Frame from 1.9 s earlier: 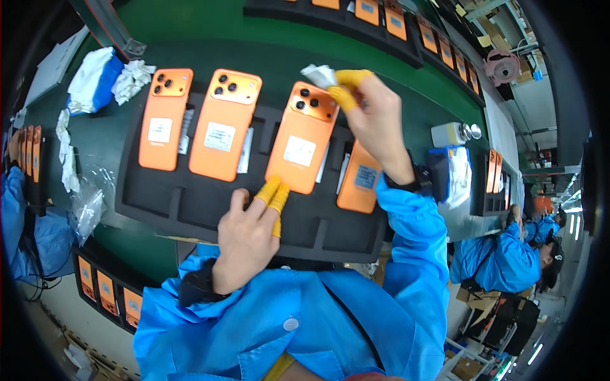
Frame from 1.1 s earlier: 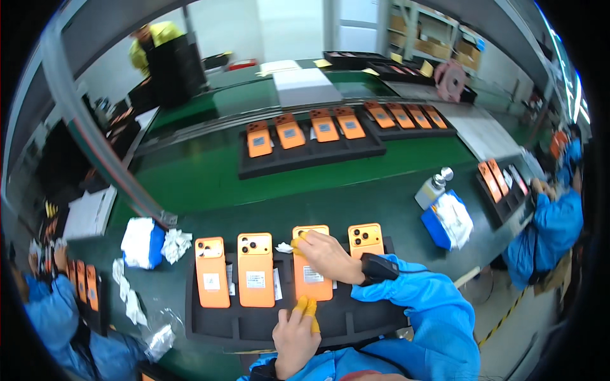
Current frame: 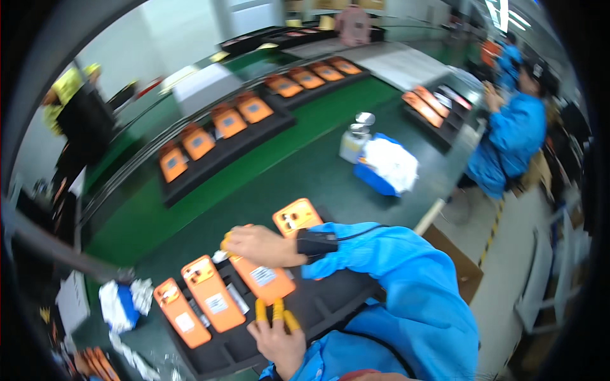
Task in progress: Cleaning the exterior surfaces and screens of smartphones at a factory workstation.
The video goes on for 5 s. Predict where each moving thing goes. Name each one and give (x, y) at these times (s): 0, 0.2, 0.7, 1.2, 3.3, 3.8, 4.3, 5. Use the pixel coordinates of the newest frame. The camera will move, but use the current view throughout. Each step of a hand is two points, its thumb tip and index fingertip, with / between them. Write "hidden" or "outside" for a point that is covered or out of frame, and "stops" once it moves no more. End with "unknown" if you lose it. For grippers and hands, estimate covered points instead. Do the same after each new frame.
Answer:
small folded white wipe: (220, 255) (224, 252) (223, 253) (224, 244) (254, 250) (252, 250) (239, 247) (250, 250)
left hand: (285, 317)/(279, 303) (284, 315)/(277, 303) (283, 313)/(278, 302) (286, 318)/(279, 306) (302, 314)/(294, 311) (306, 316)/(298, 312) stops
right hand: (239, 254)/(229, 247) (239, 252)/(233, 247) (238, 252)/(234, 246) (243, 246)/(234, 238) (268, 243)/(261, 238) (270, 244)/(264, 239) (255, 240)/(247, 237) (265, 241)/(257, 238)

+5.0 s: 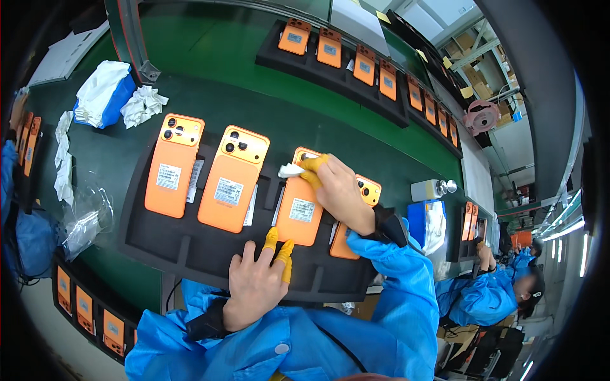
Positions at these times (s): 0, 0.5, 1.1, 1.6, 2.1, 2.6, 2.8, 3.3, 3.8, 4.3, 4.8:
small folded white wipe: (292, 170) (287, 152) (306, 151) (273, 157) (295, 145) (289, 152) (280, 153) (280, 143) (280, 161) (281, 159) (264, 144)
left hand: (282, 268)/(277, 261) (282, 272)/(277, 265) (281, 269)/(279, 257) (278, 265)/(276, 256) (275, 262)/(274, 251) (275, 264)/(277, 251) (273, 263)/(277, 249) (271, 264)/(273, 251) (276, 265)/(277, 253) (274, 265)/(272, 255) (273, 250)/(274, 235)
right hand: (311, 177)/(311, 169) (308, 164)/(306, 156) (320, 166)/(320, 156) (290, 164)/(291, 155) (313, 159)/(312, 150) (309, 165)/(307, 155) (299, 166)/(299, 156) (302, 161)/(301, 152) (301, 171)/(302, 164) (301, 174)/(301, 163) (270, 154)/(278, 147)

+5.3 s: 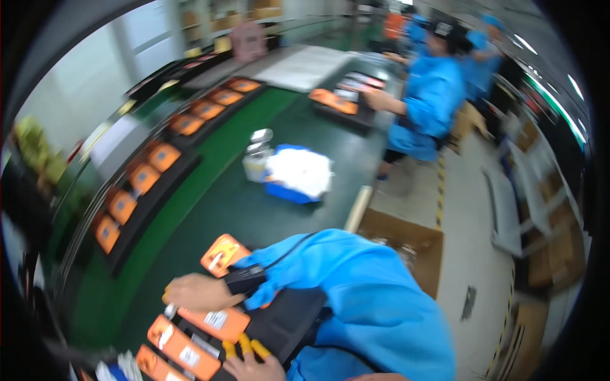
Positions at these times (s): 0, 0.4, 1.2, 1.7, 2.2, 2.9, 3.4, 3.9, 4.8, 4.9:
small folded white wipe: (171, 310) (175, 300) (176, 298) (175, 298) (178, 299) (183, 309) (186, 309) (187, 309) (185, 306) (179, 299)
left hand: (251, 346)/(239, 342) (269, 345)/(255, 339) (271, 344)/(259, 339) (271, 345)/(259, 340) (273, 345)/(262, 342) (272, 345)/(261, 343) (273, 345)/(262, 342) (273, 344)/(262, 342) (273, 346)/(259, 339) (271, 346)/(257, 338)
right hand: (181, 309)/(173, 305) (193, 292)/(185, 291) (194, 290)/(188, 290) (197, 291)/(188, 290) (201, 293)/(191, 292) (202, 297)/(195, 298) (202, 297)/(196, 297) (202, 297)/(197, 296) (202, 294)/(194, 293) (197, 290)/(188, 288)

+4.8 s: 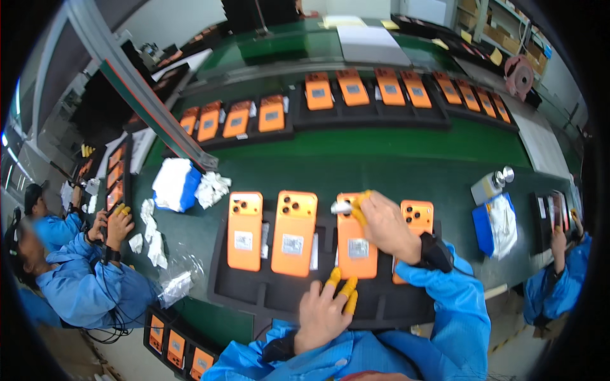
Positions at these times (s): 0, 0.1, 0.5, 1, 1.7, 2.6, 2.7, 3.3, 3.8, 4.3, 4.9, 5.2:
small folded white wipe: (341, 207) (344, 198) (348, 193) (357, 203) (347, 197) (345, 257) (341, 214) (354, 285) (496, 160) (486, 157) (496, 150) hidden
left hand: (348, 300)/(349, 285) (347, 298)/(349, 283) (347, 300)/(346, 288) (350, 298)/(345, 289) (353, 298)/(349, 290) (353, 296)/(346, 292) (352, 295)/(345, 291) (277, 288)/(275, 280) (296, 291)/(290, 282) (247, 264)/(243, 250) (316, 328)/(299, 318) (297, 326)/(283, 310)
right hand: (363, 215)/(362, 208) (365, 208)/(363, 200) (371, 204)/(367, 195) (371, 217)/(374, 212) (363, 206)/(362, 200) (368, 254)/(361, 247) (361, 231)/(354, 221) (376, 281)/(374, 276) (501, 174)/(501, 164) (498, 171)/(499, 163) (502, 162)/(504, 157) (499, 166)/(501, 163)

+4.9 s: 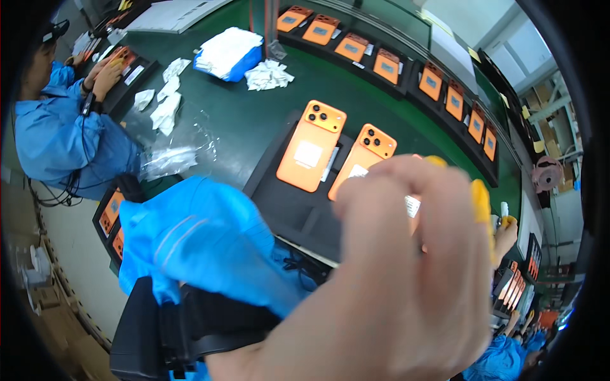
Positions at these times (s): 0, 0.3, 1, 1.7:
small folded white wipe: (504, 210) hidden hidden (449, 154)
left hand: (445, 259)/(442, 243) (408, 256)/(409, 233) (384, 250)/(393, 224) (351, 223)/(378, 200)
right hand: (504, 221)/(506, 219) (500, 222)/(502, 221) (498, 207)/(500, 207) (453, 169)/(459, 163)

